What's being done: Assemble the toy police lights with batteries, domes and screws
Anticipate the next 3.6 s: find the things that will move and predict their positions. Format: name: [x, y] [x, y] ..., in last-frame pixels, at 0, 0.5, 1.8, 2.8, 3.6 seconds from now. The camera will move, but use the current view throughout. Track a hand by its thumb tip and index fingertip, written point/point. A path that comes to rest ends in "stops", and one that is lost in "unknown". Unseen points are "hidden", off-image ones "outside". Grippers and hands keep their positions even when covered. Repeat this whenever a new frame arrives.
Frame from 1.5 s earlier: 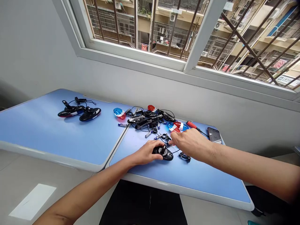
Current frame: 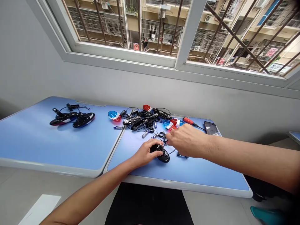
assembled toy police light: [160, 153] [159, 155] [161, 154] [162, 154] [169, 129]
small clear and red screwdriver: [166, 143] [164, 147] [165, 145] [170, 151] [202, 131]
left hand: [162, 153]/[163, 147] [163, 157]/[166, 150] [163, 158]/[164, 146] [165, 160]/[165, 146] [165, 136]/[166, 130]
right hand: [178, 141]/[173, 142] [176, 145]/[172, 146] [174, 143]/[174, 143] [174, 149]/[175, 147] [205, 131]/[199, 133]

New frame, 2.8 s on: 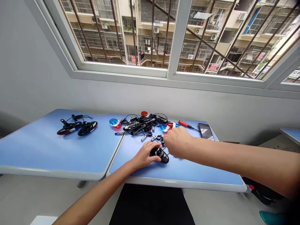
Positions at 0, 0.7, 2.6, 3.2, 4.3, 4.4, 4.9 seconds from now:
assembled toy police light: [159, 154] [163, 129] [69, 128] [71, 133] stops
small clear and red screwdriver: [164, 148] [194, 131] [185, 131] [192, 146] stops
blue and silver AA battery: hidden [149, 148] [149, 148] [153, 149] [157, 144] stops
left hand: [162, 159]/[162, 146] [157, 133]/[160, 130] [79, 132]/[69, 124] [153, 149]/[154, 148] [162, 144]/[161, 141] [164, 159]/[161, 154] [161, 145]/[161, 142]
right hand: [168, 146]/[168, 145] [196, 131]/[192, 132] [189, 130]/[186, 133] [194, 147]/[194, 148] [170, 140]/[167, 139] [170, 139]/[168, 138] [171, 137]/[170, 134]

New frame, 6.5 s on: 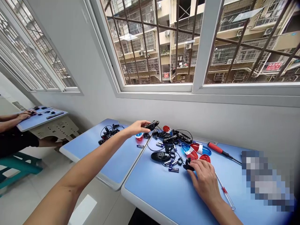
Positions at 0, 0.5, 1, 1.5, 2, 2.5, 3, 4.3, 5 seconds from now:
black oval light base with wired switch: [160, 156] [160, 156] [163, 158] [160, 139] [174, 121] [172, 183] [171, 195] [174, 191] [174, 191]
black oval light base with wired switch: [150, 126] [154, 138] [151, 144] stops
left hand: [151, 131]/[152, 124] [155, 144]/[157, 136] [160, 167]/[167, 154] [166, 136]/[168, 134] [179, 115]/[182, 118] [185, 181]/[186, 182] [175, 188]/[174, 192] [170, 155]/[171, 155] [168, 173]/[170, 173]
right hand: [191, 167]/[190, 165] [192, 167]/[191, 164] [190, 167]/[189, 165] [189, 169]/[188, 168] [185, 174]/[198, 155] [212, 169]/[216, 158] [220, 183]/[227, 183] [196, 168]/[197, 171] [183, 177]/[179, 170]

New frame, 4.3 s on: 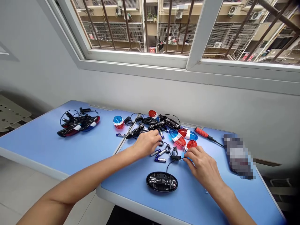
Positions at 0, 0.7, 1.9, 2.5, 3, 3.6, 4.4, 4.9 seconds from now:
black oval light base with wired switch: [162, 182] [162, 182] [162, 182] [158, 180] [159, 178] stops
blue and silver AA battery: [160, 161] [163, 164] outside [159, 188] [157, 184] [154, 185] [155, 183] [153, 181]
left hand: [158, 143]/[159, 142] [156, 165]/[159, 165] outside/[162, 209] [155, 191]/[158, 174] [155, 190]/[157, 171] [155, 189]/[156, 171] [154, 188]/[156, 171] [154, 181]/[158, 171]
right hand: [186, 156]/[186, 158] [174, 170]/[170, 162] outside [163, 190]/[163, 190] [166, 184]/[161, 184] [160, 184]/[157, 182] [160, 193]/[157, 182] [161, 192]/[156, 182]

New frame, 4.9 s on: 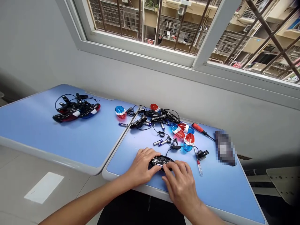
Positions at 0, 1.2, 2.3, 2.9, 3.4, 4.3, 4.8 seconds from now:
blue and silver AA battery: [163, 143] [163, 143] [156, 143] [175, 152] [173, 154] [167, 152] [162, 151]
left hand: [160, 165]/[163, 157] [162, 165]/[162, 156] [156, 170]/[157, 148] [156, 167]/[157, 148] [155, 166]/[158, 147] [156, 166]/[158, 152] [157, 164]/[158, 150]
right hand: [167, 173]/[163, 165] [168, 168]/[164, 161] [157, 143]/[155, 142] [174, 147]/[169, 147] [172, 155]/[169, 153] [168, 155]/[164, 150] [161, 154]/[160, 152]

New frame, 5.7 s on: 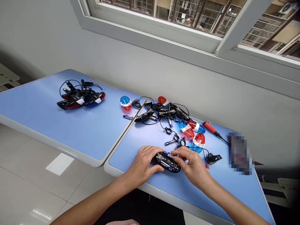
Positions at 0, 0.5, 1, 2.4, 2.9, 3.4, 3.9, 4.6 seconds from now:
small clear and red screwdriver: [207, 166] [207, 166] [207, 166] [207, 166] [207, 166] [207, 166] [207, 166] [201, 164]
black oval light base with wired switch: [167, 162] [167, 163] [167, 163] [168, 164] [169, 165] [170, 168] stops
blue and silver AA battery: [169, 154] [171, 155] [172, 153] [167, 157] [170, 160] [172, 163] stops
left hand: [164, 165]/[165, 153] [163, 167]/[166, 151] [163, 168]/[166, 152] [165, 171]/[167, 153] [164, 170]/[167, 155] [165, 171]/[171, 160] [168, 170]/[171, 162] [164, 174]/[169, 153]
right hand: [175, 156]/[169, 156] [172, 159]/[167, 155] [175, 152]/[165, 145] [171, 159]/[162, 156] [176, 165]/[168, 152] [176, 175]/[173, 163] [176, 175]/[178, 156] [206, 176]/[203, 167]

